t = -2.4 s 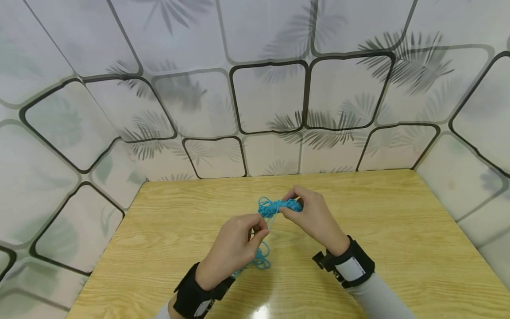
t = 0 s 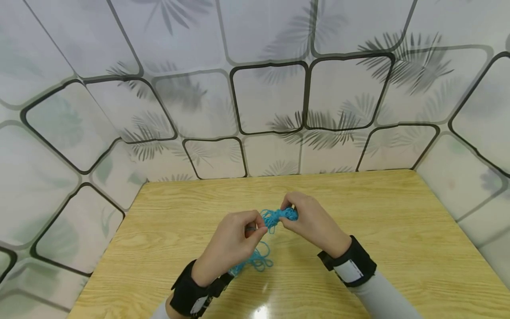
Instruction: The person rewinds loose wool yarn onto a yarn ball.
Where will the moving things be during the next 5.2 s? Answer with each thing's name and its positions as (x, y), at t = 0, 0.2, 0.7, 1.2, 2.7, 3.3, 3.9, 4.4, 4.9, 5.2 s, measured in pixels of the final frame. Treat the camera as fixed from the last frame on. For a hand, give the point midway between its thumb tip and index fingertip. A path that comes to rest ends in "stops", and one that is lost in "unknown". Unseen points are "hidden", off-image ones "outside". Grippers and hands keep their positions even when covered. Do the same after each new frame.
blue yarn bundle: (279, 216) (280, 209) (282, 195) (274, 231) (281, 203) (282, 201) (275, 238) (276, 236) (278, 222) (279, 210)
left hand: (267, 232) (268, 233) (272, 238) (265, 227) (270, 232) (275, 234) (269, 222) (268, 224) (269, 229) (271, 232)
right hand: (281, 216) (282, 208) (281, 194) (274, 228) (283, 204) (284, 200) (276, 236) (275, 237) (279, 223) (279, 209)

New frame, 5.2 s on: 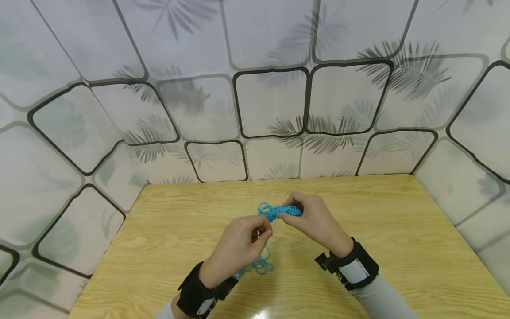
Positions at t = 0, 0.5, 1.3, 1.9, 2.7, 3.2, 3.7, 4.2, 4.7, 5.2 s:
blue yarn bundle: (280, 212) (281, 205) (274, 234) (274, 232) (281, 207) (275, 215) (273, 236) (276, 239) (280, 221) (279, 206)
left hand: (272, 234) (276, 234) (272, 228) (267, 229) (269, 233) (270, 232) (268, 224) (267, 226) (269, 230) (275, 236)
right hand: (280, 212) (282, 203) (275, 233) (273, 234) (281, 208) (276, 213) (273, 234) (276, 240) (282, 223) (281, 206)

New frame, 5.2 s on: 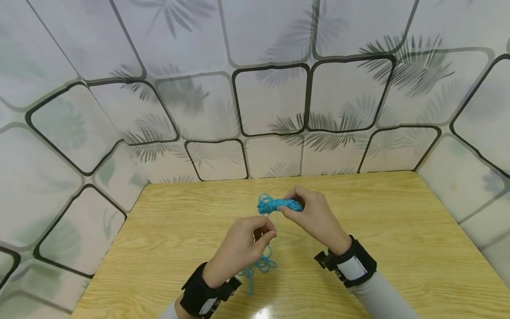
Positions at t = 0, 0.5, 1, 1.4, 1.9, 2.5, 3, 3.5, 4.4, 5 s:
blue yarn bundle: (280, 205) (277, 209) (272, 235) (274, 246) (275, 240) (281, 215) (283, 201) (282, 197) (275, 233) (278, 247)
left hand: (276, 236) (275, 232) (276, 230) (269, 223) (267, 223) (269, 229) (276, 236) (279, 242) (273, 230) (266, 223)
right hand: (281, 205) (278, 208) (273, 232) (274, 243) (276, 240) (281, 216) (285, 201) (284, 197) (274, 231) (278, 245)

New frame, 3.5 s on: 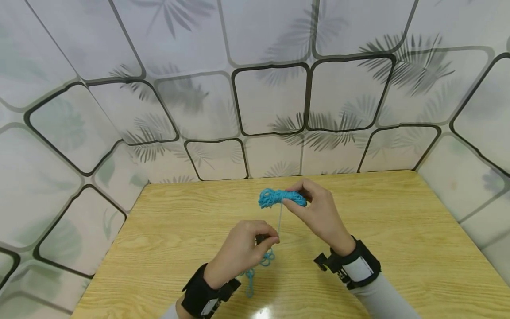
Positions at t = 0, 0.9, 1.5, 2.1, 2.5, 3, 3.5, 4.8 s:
blue yarn bundle: (282, 197) (275, 233) (278, 247) (282, 230) (284, 210) (285, 201) (281, 208) (276, 240)
left hand: (280, 241) (273, 229) (266, 223) (266, 227) (269, 229) (279, 239) (281, 238) (264, 221)
right hand: (284, 196) (274, 230) (278, 245) (282, 229) (286, 210) (286, 199) (283, 205) (276, 238)

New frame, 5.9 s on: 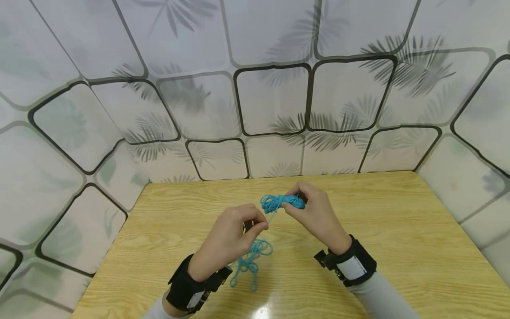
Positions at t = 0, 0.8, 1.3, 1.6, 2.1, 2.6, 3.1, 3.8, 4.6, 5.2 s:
blue yarn bundle: (283, 202) (281, 205) (275, 230) (278, 243) (280, 249) (282, 232) (284, 211) (284, 200) (275, 242) (278, 244)
left hand: (267, 229) (277, 236) (271, 224) (266, 217) (260, 213) (263, 220) (270, 230) (274, 230) (269, 223) (268, 223)
right hand: (284, 201) (283, 200) (277, 226) (277, 239) (279, 246) (281, 231) (283, 209) (287, 197) (275, 238) (279, 243)

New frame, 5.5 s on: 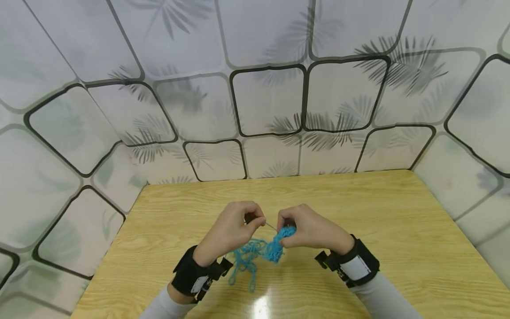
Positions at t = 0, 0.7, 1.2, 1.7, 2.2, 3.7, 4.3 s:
blue yarn bundle: (279, 240) (281, 218) (280, 203) (278, 214) (278, 225) (281, 218) (278, 205)
left hand: (266, 223) (268, 231) (277, 241) (267, 229) (266, 220) (269, 234) (275, 239)
right hand: (280, 238) (282, 216) (283, 200) (281, 208) (280, 221) (282, 217) (280, 201)

